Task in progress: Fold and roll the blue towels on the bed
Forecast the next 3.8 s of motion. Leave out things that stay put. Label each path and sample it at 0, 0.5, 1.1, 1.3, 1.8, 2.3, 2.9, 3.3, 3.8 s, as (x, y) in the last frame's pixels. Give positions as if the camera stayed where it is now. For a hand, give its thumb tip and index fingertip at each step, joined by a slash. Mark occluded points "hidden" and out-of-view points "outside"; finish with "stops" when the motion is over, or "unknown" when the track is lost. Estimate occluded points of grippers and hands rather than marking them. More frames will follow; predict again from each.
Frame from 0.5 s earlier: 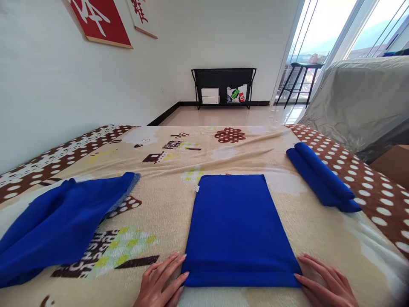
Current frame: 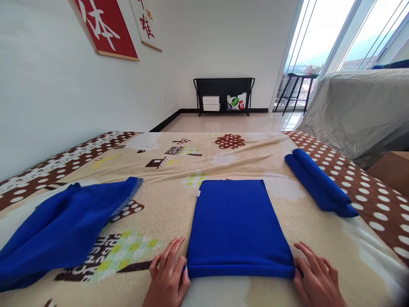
blue towel: (236, 229) (237, 226) (236, 226) (237, 226) (237, 225) (236, 226) (237, 231) (236, 238) (235, 236)
left hand: (183, 266)/(189, 261) (217, 275)/(229, 266) (206, 267)/(207, 246) (209, 265)/(213, 245) (202, 258)/(206, 237) (185, 277)/(201, 264) (182, 270)/(200, 261) (211, 278)/(223, 265) (202, 271)/(209, 251)
right hand: (298, 271)/(293, 261) (270, 275)/(260, 262) (267, 272)/(266, 246) (258, 269)/(259, 243) (273, 264)/(274, 237) (295, 279)/(285, 261) (296, 272)/(289, 266) (277, 278)/(263, 264) (275, 273)/(275, 248)

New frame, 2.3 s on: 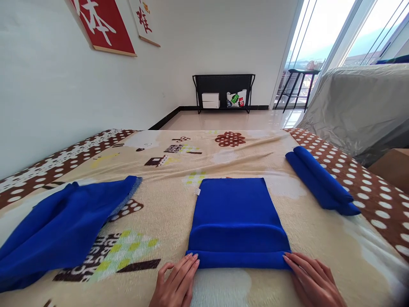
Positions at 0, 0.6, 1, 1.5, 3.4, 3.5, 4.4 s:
blue towel: (236, 225) (238, 230) (237, 237) (236, 235) (237, 249) (237, 247) (235, 240)
left hand: (186, 277)/(202, 264) (183, 269)/(200, 261) (212, 277)/(224, 264) (203, 271)/(209, 250) unknown
right hand: (296, 278)/(286, 260) (298, 271)/(291, 265) (278, 277)/(264, 263) (276, 272)/(276, 248) (302, 288)/(296, 281) (297, 279)/(290, 269) (247, 273)/(237, 253)

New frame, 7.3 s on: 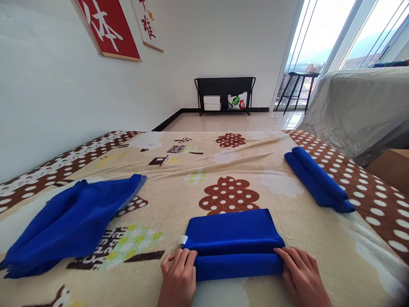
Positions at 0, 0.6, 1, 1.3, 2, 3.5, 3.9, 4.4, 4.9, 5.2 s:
blue towel: (233, 246) (232, 244) (232, 242) (231, 244) (231, 243) (233, 244) (233, 243) (233, 242) stops
left hand: (185, 264)/(197, 256) (194, 266)/(198, 248) (227, 262)/(229, 242) (197, 257)/(199, 239) (197, 251)/(198, 233) (205, 214)/(203, 214) (202, 212)/(198, 215) (199, 211)/(199, 213) (213, 215)/(221, 202) (221, 224)/(229, 208)
right hand: (287, 266)/(277, 252) (269, 263)/(269, 239) (240, 264)/(237, 240) (268, 256)/(270, 232) (265, 245)/(266, 225) (256, 208)/(257, 206) (259, 208)/(262, 208) (263, 205)/(260, 201) (249, 221)/(240, 203) (247, 228)/(238, 208)

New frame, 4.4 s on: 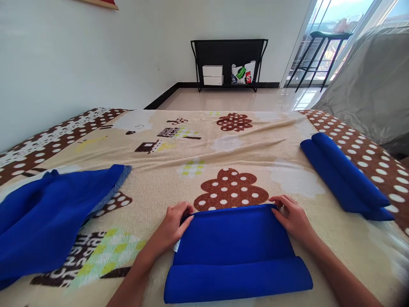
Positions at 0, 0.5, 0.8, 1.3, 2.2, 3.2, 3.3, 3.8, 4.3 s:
blue towel: (235, 257) (234, 257) (235, 257) (236, 256) (232, 259) (232, 240) (229, 240) (231, 234) (232, 233)
left hand: (193, 215)/(193, 216) (210, 224)/(221, 207) (221, 235)/(231, 215) (201, 226)/(207, 205) outside/(196, 279) (177, 246)/(187, 242) (181, 249)/(196, 245) (205, 252)/(219, 233) (175, 251)/(192, 231)
right hand: (273, 208)/(269, 202) (257, 233)/(246, 209) (254, 240)/(242, 214) (267, 238)/(257, 210) (303, 295)/(275, 269) (282, 241)/(269, 234) (277, 249)/(257, 243) (256, 251)/(241, 230) (285, 242)/(269, 225)

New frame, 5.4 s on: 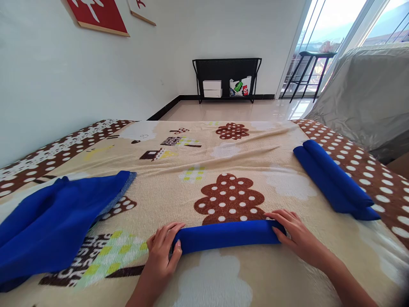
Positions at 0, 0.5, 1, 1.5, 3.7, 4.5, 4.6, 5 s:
blue towel: (228, 235) (227, 230) (228, 229) (234, 236) (331, 200) (298, 171) (298, 172) (309, 183)
left hand: (177, 242)/(186, 223) (191, 247)/(199, 226) (183, 242)/(196, 226) (187, 250)/(193, 232) outside/(262, 251) (256, 296)/(260, 257) (255, 292)/(259, 258) (214, 258)/(219, 243)
right hand: (274, 228)/(263, 213) (261, 242)/(247, 224) (269, 233)/(258, 215) (279, 237)/(269, 218) (369, 127)/(344, 119) (312, 199)/(301, 192) (315, 202)/(306, 194) (325, 215)/(315, 203)

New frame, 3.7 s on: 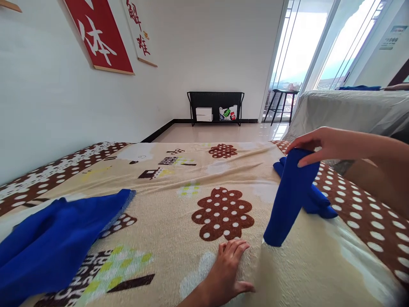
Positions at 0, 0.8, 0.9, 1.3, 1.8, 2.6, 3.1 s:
blue towel: (290, 196) (276, 181) (277, 183) (286, 191) stops
blue towel: (56, 240) (56, 240) (56, 240) (56, 240) (45, 242) (240, 278) (236, 267)
left hand: (257, 303)/(252, 249) (248, 287)/(250, 254) (247, 284)/(249, 254) (212, 257)/(216, 244) (78, 259)/(80, 250) (248, 266)/(252, 242) (223, 268)/(225, 250)
right hand: (296, 149)/(289, 144) (289, 203)/(281, 199) (292, 206)/(285, 200) (300, 216)/(293, 208) (308, 222)/(303, 210) (258, 279)/(247, 242) (255, 277)/(247, 259)

